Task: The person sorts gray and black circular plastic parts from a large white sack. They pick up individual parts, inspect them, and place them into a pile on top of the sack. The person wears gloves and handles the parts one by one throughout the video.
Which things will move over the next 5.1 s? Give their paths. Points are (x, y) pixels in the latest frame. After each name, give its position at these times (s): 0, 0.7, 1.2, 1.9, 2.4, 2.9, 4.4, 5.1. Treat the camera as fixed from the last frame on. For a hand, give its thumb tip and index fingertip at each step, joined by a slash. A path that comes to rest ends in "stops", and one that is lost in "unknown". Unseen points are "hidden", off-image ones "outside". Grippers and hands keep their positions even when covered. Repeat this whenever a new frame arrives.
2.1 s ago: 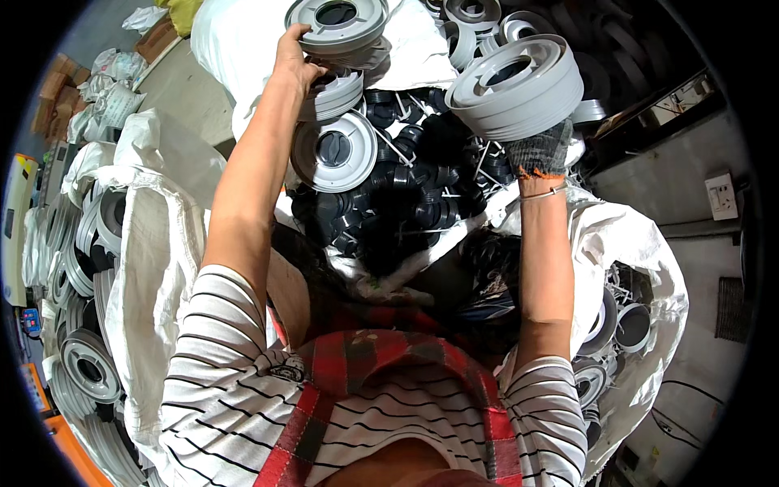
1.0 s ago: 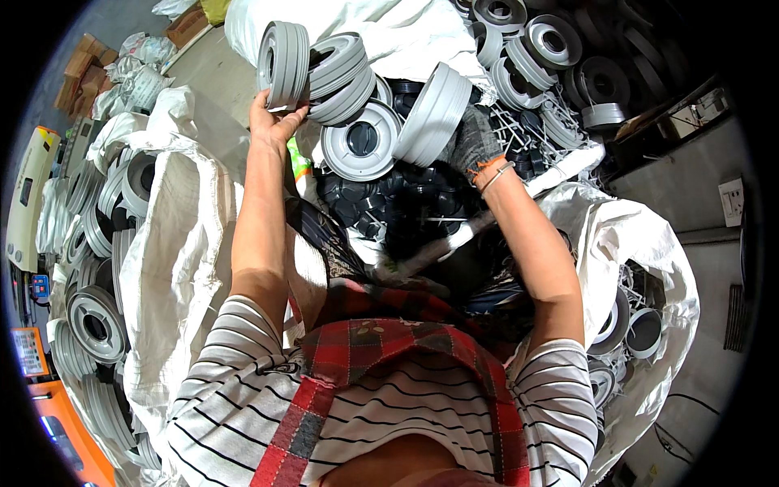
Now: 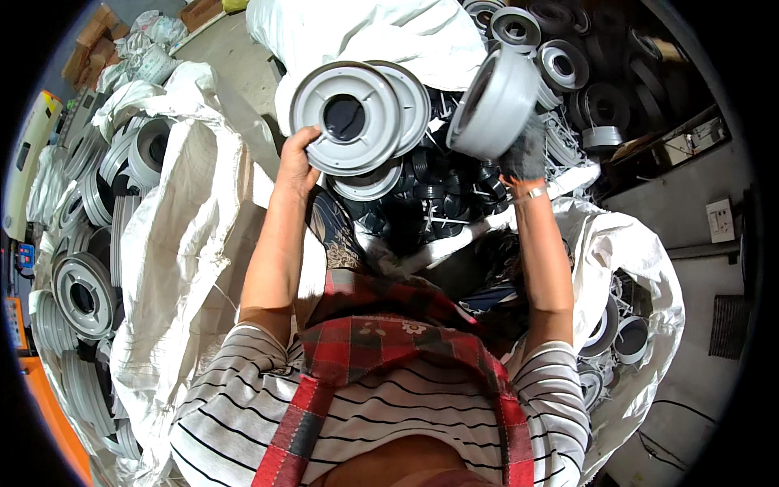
gray plastic wheel: (346, 118) (389, 129) (451, 134) (469, 136) (437, 12) hidden hidden hidden
gray plastic wheel: (492, 103) (430, 111) (483, 122) (492, 147) (480, 64) (52, 275) hidden hidden
gray plastic wheel: (368, 178) (358, 160) (369, 136) (376, 131) (284, 16) hidden hidden hidden
stack of gray plastic wheels: (399, 107) (399, 107) (408, 96) (421, 88) outside (50, 316) hidden hidden
left hand: (314, 127)/(325, 124) (355, 150)/(357, 154) (376, 89)/(350, 81) (394, 97)/(394, 80) outside (36, 327)/(33, 340) (444, 90)/(441, 94) (402, 91)/(406, 96)
right hand: (505, 111)/(494, 101) (429, 116)/(448, 82) (494, 112)/(491, 101) (488, 144)/(493, 127) (398, 34)/(388, 2) (152, 206)/(133, 203) (481, 198)/(488, 187) (513, 104)/(524, 97)

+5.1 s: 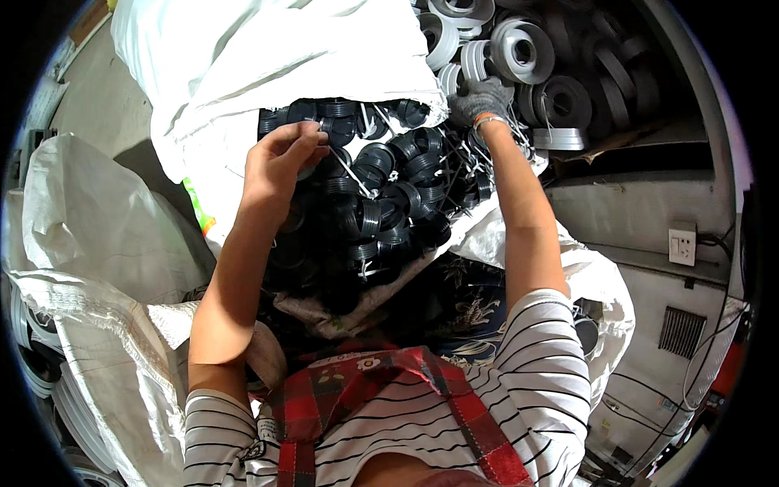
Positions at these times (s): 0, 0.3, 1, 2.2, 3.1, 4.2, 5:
gray plastic wheel: (455, 83) (461, 77) (289, 101) (343, 191) (391, 173) (256, 78) (256, 78)
gray plastic wheel: (480, 61) (484, 73) (468, 106) (495, 148) (495, 148) (413, 127) (361, 156)
gray plastic wheel: hidden hidden hidden (492, 172) (492, 172) (453, 111) (425, 139)
black plastic cap: hidden hidden hidden (363, 168) hidden (257, 71) (257, 71)
left hand: (311, 130)/(317, 128) (328, 145)/(331, 138) (311, 140)/(264, 108) (339, 187)/(353, 164) (382, 230)/(380, 185) (346, 153)/(353, 143) (373, 190)/(357, 149)
right hand: (454, 98)/(468, 88) (453, 102)/(458, 96) (418, 130)/(421, 114) (361, 197)/(376, 137) (385, 178)/(383, 150) (418, 152)/(439, 142) (463, 123)/(450, 118)

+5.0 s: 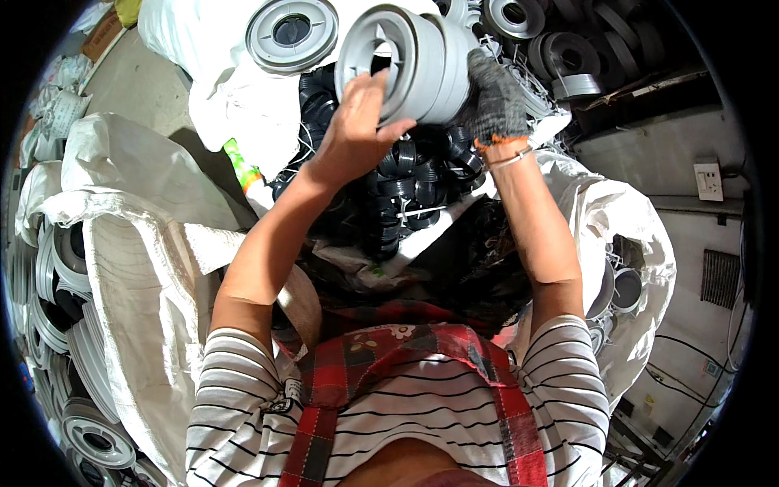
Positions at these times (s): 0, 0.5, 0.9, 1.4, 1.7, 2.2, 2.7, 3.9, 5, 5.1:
gray plastic wheel: (389, 66) (334, 68) (352, 83) (383, 107) (384, 109) (383, 118) (392, 86) (300, 100) stops
gray plastic wheel: (446, 68) (485, 51) (485, 51) (485, 51) (485, 51) (485, 51) (485, 51) (352, 79) (395, 95) (388, 94)
black plastic cap: hidden (443, 94) (419, 85) (397, 110) (399, 111) (392, 127) hidden (297, 99) stops
black plastic cap: hidden hidden hidden hidden hidden hidden hidden (434, 79) (415, 102) (412, 98)
left hand: (405, 115)/(387, 77) (346, 72)/(344, 67) (360, 83)/(361, 82) (378, 94)/(389, 94) (386, 100)/(393, 100) (373, 107)/(381, 110) (403, 135)/(381, 79) (378, 102)/(376, 90) (407, 119)/(395, 109) (408, 120)/(392, 103)
right hand: (477, 56)/(466, 54) (447, 103)/(439, 86) (436, 76)/(438, 69) (401, 133)/(400, 72) (395, 134)/(399, 80) (403, 147)/(383, 105) (413, 84)/(403, 110) (428, 89)/(441, 84) (399, 127)/(418, 81) (400, 124)/(420, 96)

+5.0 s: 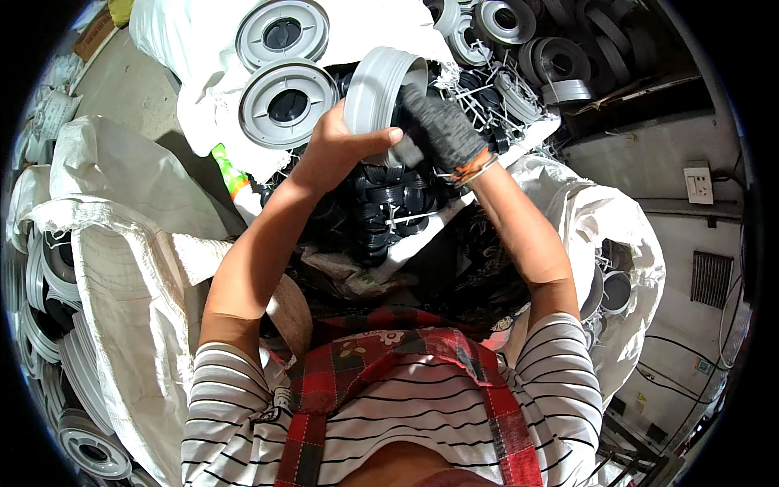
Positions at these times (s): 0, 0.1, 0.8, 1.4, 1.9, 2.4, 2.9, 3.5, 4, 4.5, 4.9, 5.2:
gray plastic wheel: (385, 103) (378, 102) (272, 46) (267, 51) stops
gray plastic wheel: (517, 97) (517, 97) (513, 88) (506, 91) (465, 39) (348, 94) (369, 101) (389, 113) (387, 124) (415, 100) outside (329, 5)
gray plastic wheel: (566, 91) (566, 91) (566, 91) (566, 91) (566, 91) (566, 91) (566, 91) (566, 91) (566, 91) (566, 91) (574, 93) (540, 93)
black plastic cap: (404, 110) (401, 105) (273, 43) (267, 43) stops
black plastic cap: hidden hidden hidden hidden hidden (413, 101) (396, 89) (408, 111) (403, 126) (354, 48) outside hidden
left hand: (396, 128)/(385, 117) (397, 129)/(381, 111) (311, 79)/(298, 39) (320, 52)/(317, 28) (373, 77)/(385, 76) (330, 86)/(341, 80) (359, 88)/(373, 87) (390, 117)/(396, 117) (386, 122)/(388, 126) (413, 155)/(403, 84) outside (346, 105)/(338, 87)
right hand: (388, 135)/(407, 88) (389, 132)/(409, 103) (499, 85)/(509, 87) (512, 97)/(521, 79) (520, 24)/(499, 11) (405, 105)/(421, 90) (404, 109)/(415, 85) (391, 142)/(404, 87) (389, 149)/(398, 96) (420, 113)/(416, 97) (543, 69)/(574, 88) (526, 88)/(549, 87)

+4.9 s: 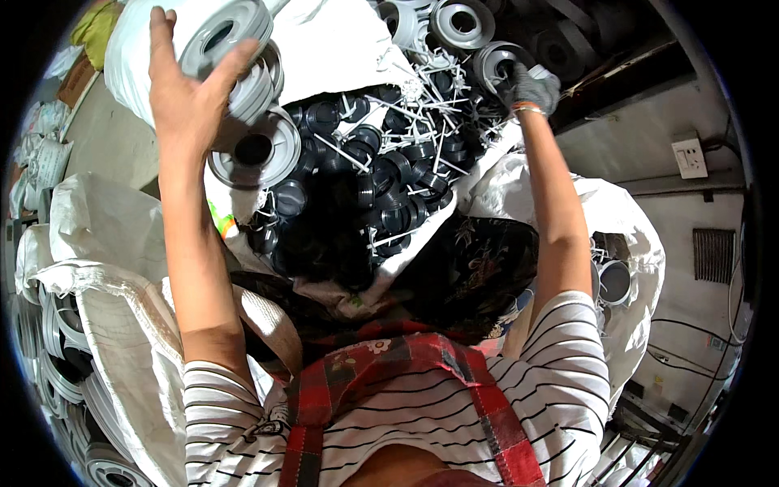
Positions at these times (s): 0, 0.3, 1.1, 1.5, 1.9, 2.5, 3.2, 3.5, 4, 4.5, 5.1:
gray plastic wheel: (226, 40) (270, 46) stops
gray plastic wheel: (540, 83) (508, 88) (301, 160) (313, 140) (322, 166) (347, 162) (355, 174) (350, 156) (344, 166) (354, 155) (353, 162)
black plastic cap: hidden hidden (417, 145) (395, 140) (362, 134) (362, 153) (361, 169) (361, 143) (357, 163) (370, 149) (371, 152)
left hand: (243, 45)/(178, 16) (299, 147)/(291, 128) (295, 127)/(316, 117) (279, 130)/(312, 109) (315, 167)/(331, 141) (335, 157)/(348, 145) (331, 157)/(346, 154) (347, 168)/(347, 155) (343, 183)/(340, 171) (360, 187)/(356, 167) (352, 177)/(353, 169)
right hand: (505, 63)/(542, 77) (494, 86)/(518, 80) (427, 146)/(418, 132) (384, 155)/(383, 137) (358, 172)/(356, 127) (366, 178)/(365, 120) (367, 187)/(347, 140) (354, 178)/(367, 137) (358, 189)/(353, 132) (355, 177)/(374, 128) (354, 176)/(383, 134)

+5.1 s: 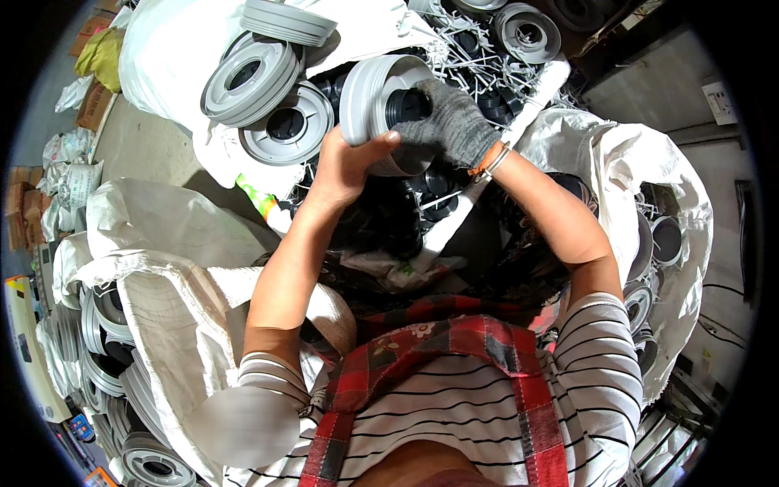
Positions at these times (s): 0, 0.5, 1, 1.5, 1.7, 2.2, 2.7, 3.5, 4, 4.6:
gray plastic wheel: (387, 113) (390, 107) (388, 127) (391, 114) (378, 113) (391, 105) (389, 111) (391, 103) (421, 103) (199, 103)
black plastic cap: (408, 110) (408, 109) (403, 131) (411, 113) (403, 111) (415, 112) (409, 108) (417, 108) (304, 94) (190, 102)
left hand: (390, 133)/(390, 126) (402, 143)/(397, 134) (379, 129)/(385, 119) (404, 142)/(399, 132) (385, 127)/(390, 124) (408, 149)/(401, 137) (398, 136)/(397, 124) (411, 152)/(400, 133) (414, 167)/(382, 94) (178, 138)/(195, 105)
right hand: (392, 134)/(417, 91) (398, 119)/(411, 111) (404, 153)/(388, 114) (395, 139)/(406, 87) (393, 137)/(403, 82) (401, 132)/(407, 102) (400, 135)/(416, 95) (401, 119)/(405, 107) (411, 117)/(398, 93) (300, 38)/(315, 6)

